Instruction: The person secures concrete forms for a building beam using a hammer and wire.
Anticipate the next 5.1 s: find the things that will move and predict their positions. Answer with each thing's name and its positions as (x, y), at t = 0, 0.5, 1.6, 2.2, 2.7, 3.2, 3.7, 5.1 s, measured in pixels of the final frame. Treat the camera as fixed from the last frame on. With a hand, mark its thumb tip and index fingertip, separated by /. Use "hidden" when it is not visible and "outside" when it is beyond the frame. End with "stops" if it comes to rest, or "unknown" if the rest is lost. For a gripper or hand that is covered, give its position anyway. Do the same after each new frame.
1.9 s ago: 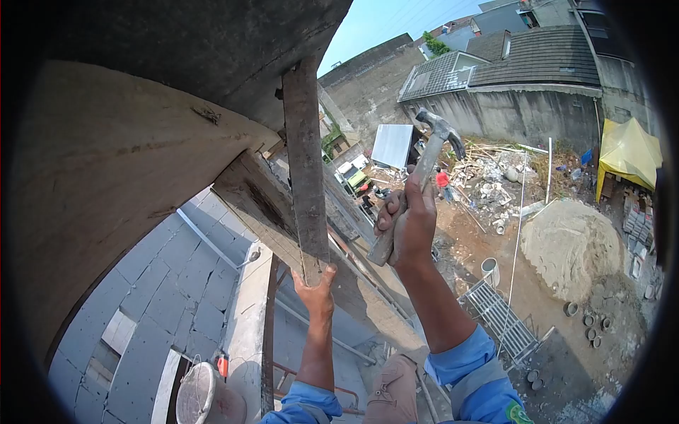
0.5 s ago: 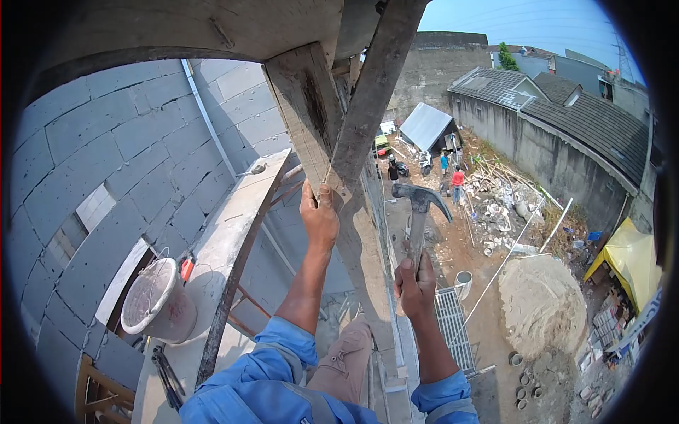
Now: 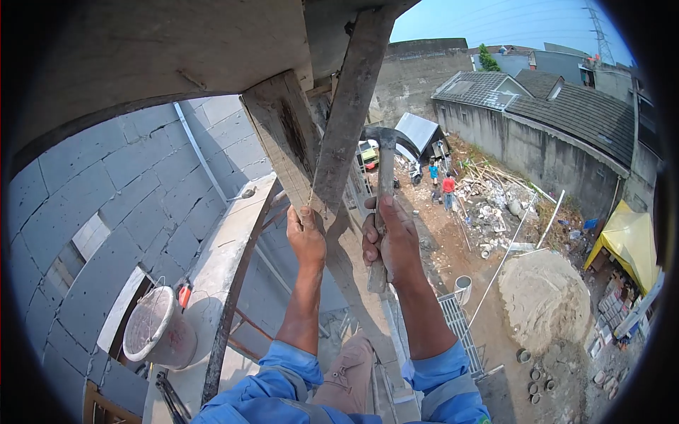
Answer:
claw hammer with wooden handle: (385, 191) (405, 133) (381, 266) (400, 363) (394, 357) (361, 273) (421, 381) (365, 273)
right hand: (390, 193)/(370, 207) (404, 133)/(385, 151) (382, 300)/(393, 282) (365, 322)/(384, 310) (364, 322)/(376, 311) (367, 281)/(380, 276) (367, 313)/(383, 305) (367, 279)/(384, 271)

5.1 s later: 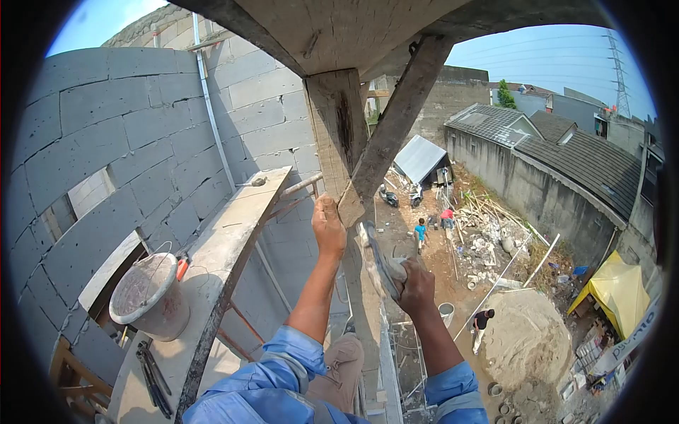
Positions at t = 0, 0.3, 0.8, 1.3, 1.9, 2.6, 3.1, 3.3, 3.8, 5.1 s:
claw hammer with wooden handle: (384, 267) (414, 364) (374, 270) (390, 282) (431, 358) (417, 265) (458, 135) (489, 170) (481, 162) (438, 327)
left hand: (328, 200)/(337, 196) (325, 198)/(336, 196) (327, 197)/(337, 194) (328, 200)/(334, 196) (328, 199)/(338, 194) (334, 206)/(331, 195) (342, 205)/(335, 197) (345, 205)/(336, 195) (344, 206)/(334, 194) (304, 210)/(316, 205)
right hand: (385, 273)/(402, 267) (385, 314)/(397, 299) (380, 279)/(391, 272) (384, 307)/(399, 295) (384, 280)/(395, 274) (410, 285)/(413, 278) (466, 140)/(446, 145) (496, 156)/(478, 152) (486, 144)/(469, 142) (430, 345)/(429, 346)

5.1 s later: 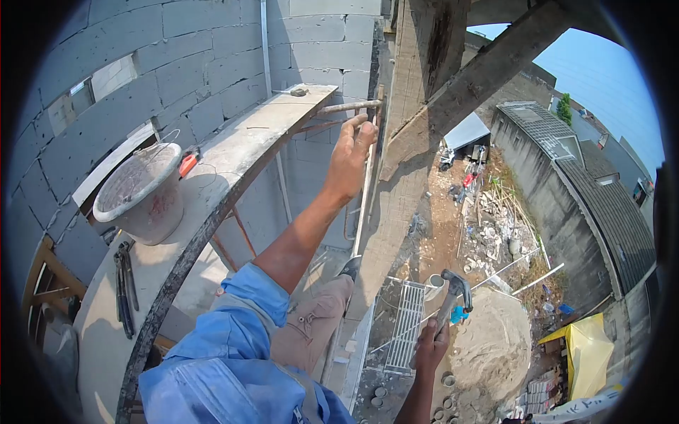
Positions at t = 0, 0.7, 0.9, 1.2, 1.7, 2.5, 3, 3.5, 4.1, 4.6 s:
claw hammer with wooden handle: (446, 307) (334, 380) (336, 379) (341, 386) (336, 401) (334, 398) stops
left hand: (356, 124)/(368, 124) (130, 198)/(131, 197) (148, 206)/(151, 212) (166, 201)/(168, 207) (138, 218)/(140, 223) (156, 196)/(159, 200) (141, 175)/(144, 177) (124, 191)/(122, 186) (196, 193)/(195, 194) (139, 190)/(139, 192)
right hand: (431, 323)/(428, 324) (313, 394)/(329, 395) (317, 396)/(330, 397) (320, 397)/(331, 400) (315, 408)/(328, 415) stops

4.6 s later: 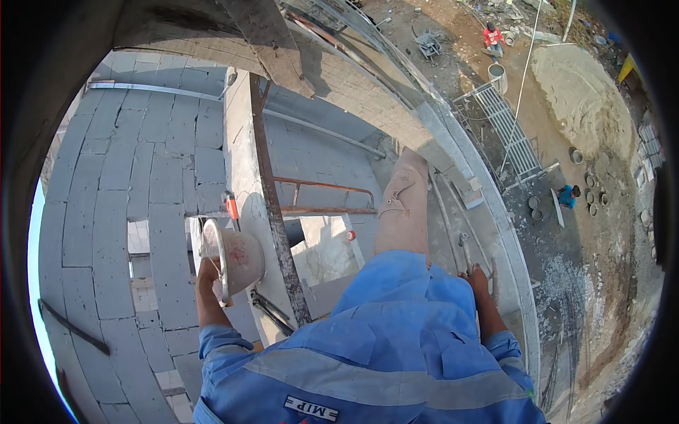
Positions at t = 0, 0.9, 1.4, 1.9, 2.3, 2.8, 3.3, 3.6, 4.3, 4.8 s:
claw hammer with wooden handle: (467, 255) (467, 256) (467, 255) (467, 255) (470, 252) (469, 140) (314, 100) (327, 77) (427, 39) (419, 35)
small metal nail: hidden hidden (216, 176) (261, 67) (262, 71) (270, 62) (268, 61) (270, 62) hidden hidden
left hand: (225, 259)/(226, 259) (208, 264)/(211, 266) (214, 201)/(213, 193) (264, 84)/(259, 77) (270, 74)/(266, 69) (274, 68)/(264, 66) (278, 72)/(263, 66) (277, 71)/(261, 67) (233, 68)/(259, 40) (249, 75)/(281, 48)
right hand: (459, 276)/(471, 272) (460, 274)/(472, 270) (459, 275)/(471, 271) (458, 275)/(471, 272) (463, 270)/(475, 269) (466, 177)/(475, 144) (352, 168)/(339, 107) (373, 143)/(370, 82) (433, 108)/(444, 68) (429, 59)/(419, 54)

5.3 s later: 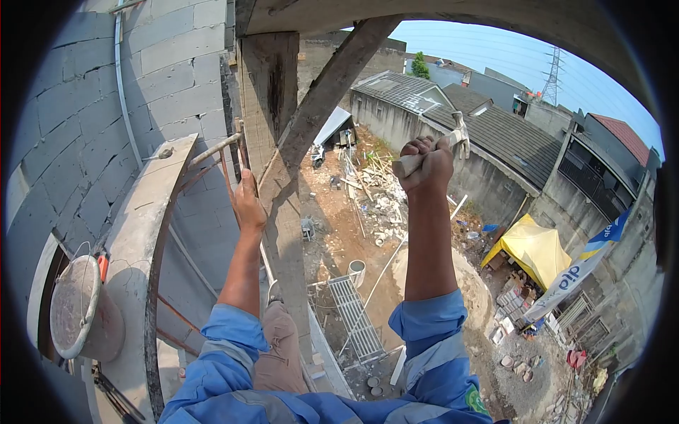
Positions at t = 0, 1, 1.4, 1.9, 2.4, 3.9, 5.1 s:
claw hammer with wooden handle: (433, 151) (378, 216) (319, 217) (337, 225) (408, 243) (328, 229) (304, 230)
left hand: (242, 174)/(263, 172) (243, 169)/(253, 196) (240, 169)/(257, 188) (242, 173)/(254, 197) (242, 173)/(254, 195) (242, 170)/(257, 184) (243, 174)/(258, 190)
right hand: (441, 136)/(425, 140) (359, 263)/(364, 254) (319, 257)/(338, 249) (326, 263)/(337, 256) (363, 273)/(368, 265) (319, 262)/(331, 258) (311, 261)/(322, 258)

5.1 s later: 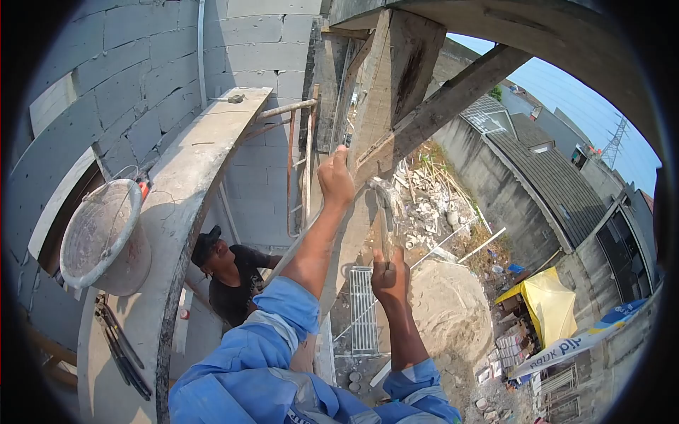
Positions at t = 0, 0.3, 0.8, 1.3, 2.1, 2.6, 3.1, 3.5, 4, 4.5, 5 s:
claw hammer with wooden handle: (385, 220) (499, 353) (390, 211) (430, 236) (409, 241) (509, 216) (521, 127) (528, 135) (463, 265) (474, 323) (458, 340)
left hand: (340, 145)/(348, 165) (339, 148)/(349, 162) (339, 147)/(350, 156) (337, 143)/(351, 148) (334, 150)/(349, 155) (340, 149)/(353, 156) (354, 149)/(350, 160) (353, 149)/(353, 158) (340, 143)/(350, 157) (340, 148)/(347, 164) (343, 145)/(347, 165)
right hand: (384, 253)/(393, 253) (448, 288)/(453, 280) (388, 248)/(400, 243) (396, 257)/(403, 252) (389, 264)/(397, 261) (504, 235)/(490, 224) (523, 131)/(506, 133) (524, 151)/(505, 153) (427, 270)/(434, 263) (410, 266)/(421, 252) (427, 289)/(435, 276)

